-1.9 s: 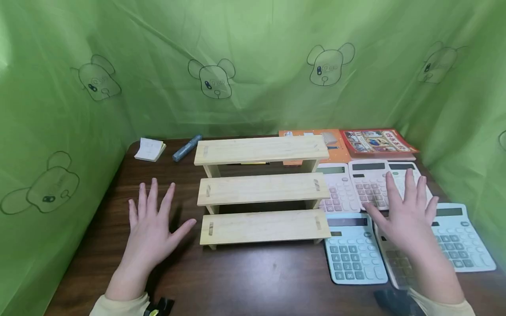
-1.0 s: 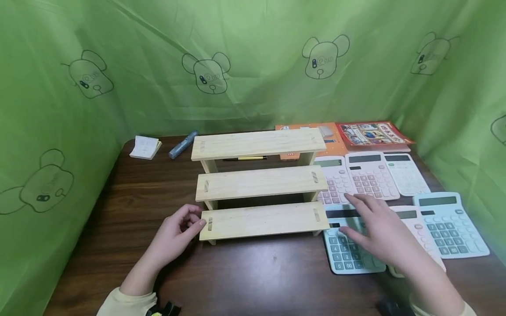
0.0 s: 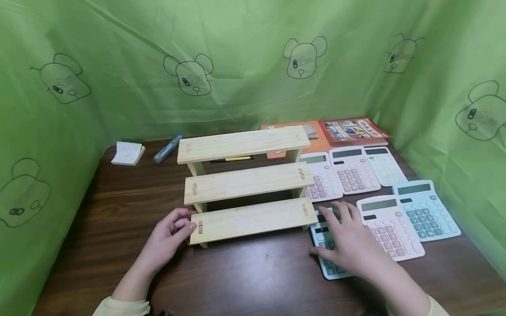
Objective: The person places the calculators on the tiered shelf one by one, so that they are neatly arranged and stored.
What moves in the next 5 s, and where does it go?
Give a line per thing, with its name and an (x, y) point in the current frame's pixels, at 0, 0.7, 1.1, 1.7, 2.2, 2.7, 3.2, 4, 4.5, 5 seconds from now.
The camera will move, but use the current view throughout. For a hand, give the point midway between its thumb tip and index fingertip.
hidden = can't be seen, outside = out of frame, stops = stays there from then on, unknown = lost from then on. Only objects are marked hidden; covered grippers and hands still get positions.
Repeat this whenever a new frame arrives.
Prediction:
light blue calculator: (334, 243) (335, 246) (339, 253) (338, 214) (289, 158) (266, 148) (259, 145) (249, 140) (228, 139) (220, 137)
right hand: (314, 230) (315, 232) (322, 236) (320, 196) (272, 145) (249, 136) (251, 146) (257, 152) (237, 154) (232, 153)

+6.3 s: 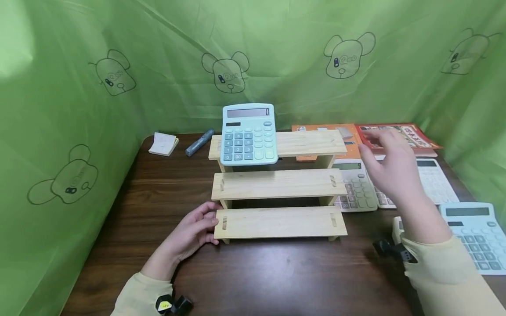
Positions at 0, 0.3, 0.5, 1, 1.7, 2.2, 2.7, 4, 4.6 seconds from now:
pink calculator: (353, 185) (353, 185) (353, 185) (352, 186) (354, 180) (354, 174) (369, 153) (322, 141) (314, 139)
right hand: (357, 142) (342, 169) (336, 172) (331, 176) (338, 172) (346, 157) (368, 140) (311, 146) (311, 146)

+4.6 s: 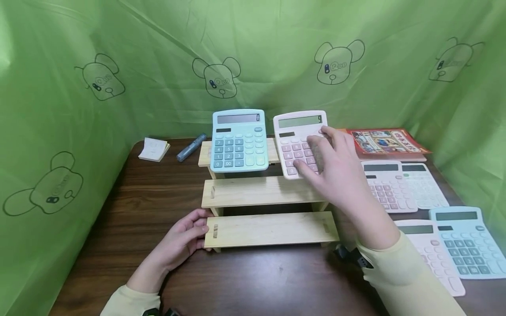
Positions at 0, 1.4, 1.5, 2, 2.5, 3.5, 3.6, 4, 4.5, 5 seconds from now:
pink calculator: (304, 145) (296, 138) stops
pink calculator: (388, 186) (388, 186) (388, 186) (388, 186) (388, 186) (388, 186) (388, 186) (390, 186) (373, 189) (361, 182)
right hand: (302, 152) (301, 155) (301, 156) (303, 155) (303, 155) (371, 158) (373, 160) (378, 170) (363, 175) (348, 182)

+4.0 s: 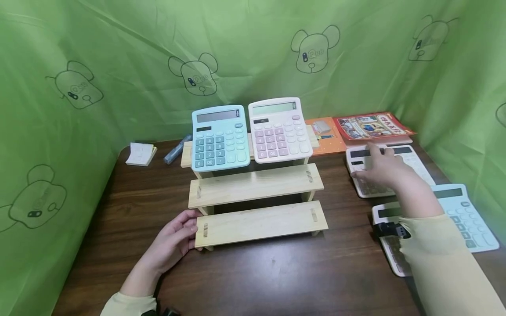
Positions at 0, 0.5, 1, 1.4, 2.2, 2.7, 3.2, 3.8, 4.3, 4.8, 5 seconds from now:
pink calculator: (372, 171) (356, 176) (344, 170) (344, 170) (346, 170) (347, 187) (313, 201) (281, 194) (259, 188) (250, 186) (243, 187)
right hand: (361, 156) (347, 162) (333, 171) (336, 172) (346, 172) (351, 194) (320, 210) (282, 205) (271, 209) (273, 205) (267, 206)

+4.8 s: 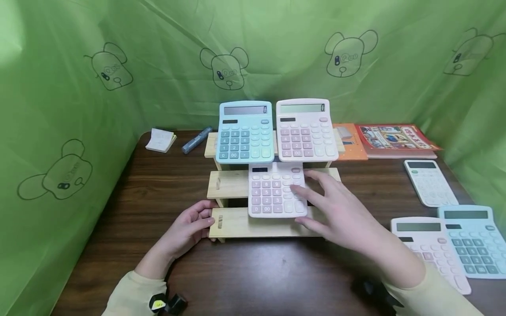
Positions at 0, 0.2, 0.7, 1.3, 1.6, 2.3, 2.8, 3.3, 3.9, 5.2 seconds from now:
pink calculator: (277, 183) (270, 183) (256, 181) (258, 181) (255, 182) (247, 182) stops
right hand: (294, 205) (287, 206) (273, 204) (274, 205) (270, 205) (261, 203) (261, 202) (260, 203) (262, 203) (408, 235)

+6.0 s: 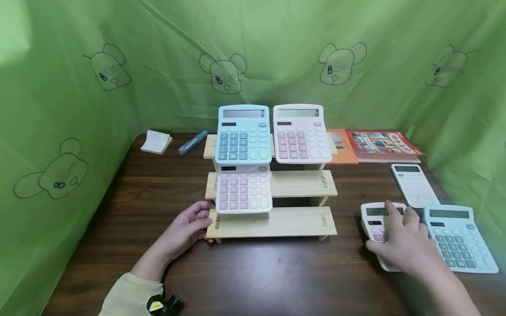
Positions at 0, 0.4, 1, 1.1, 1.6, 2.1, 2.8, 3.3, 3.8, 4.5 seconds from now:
pink calculator: (391, 237) (362, 216) (329, 200) (325, 200) (312, 197) (304, 192) (300, 182) stops
right hand: (378, 221) (352, 205) (314, 198) (309, 198) (295, 190) (296, 186) (300, 200) (297, 196) stops

